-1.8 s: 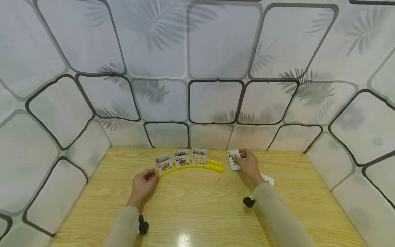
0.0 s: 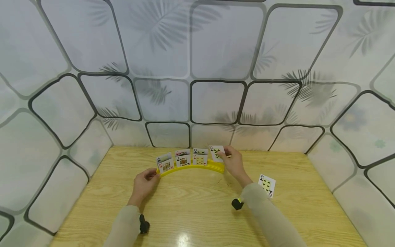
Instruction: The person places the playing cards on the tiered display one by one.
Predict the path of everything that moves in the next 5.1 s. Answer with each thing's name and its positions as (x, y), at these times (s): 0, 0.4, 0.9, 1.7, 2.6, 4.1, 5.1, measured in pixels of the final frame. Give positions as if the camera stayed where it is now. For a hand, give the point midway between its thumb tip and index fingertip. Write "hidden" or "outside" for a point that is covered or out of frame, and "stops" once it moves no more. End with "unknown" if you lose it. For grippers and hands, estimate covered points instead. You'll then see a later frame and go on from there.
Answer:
right hand: (218, 152) (216, 153) (217, 154) (217, 154) (218, 155) (268, 177) (268, 185)

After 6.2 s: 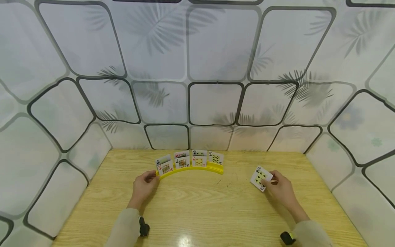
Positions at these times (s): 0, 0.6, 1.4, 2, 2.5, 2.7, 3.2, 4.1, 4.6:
black eight playing card: (261, 178) (249, 174) (230, 171) (221, 166) (217, 166) stops
right hand: (263, 178) (249, 174) (231, 170) (223, 166) (218, 164) stops

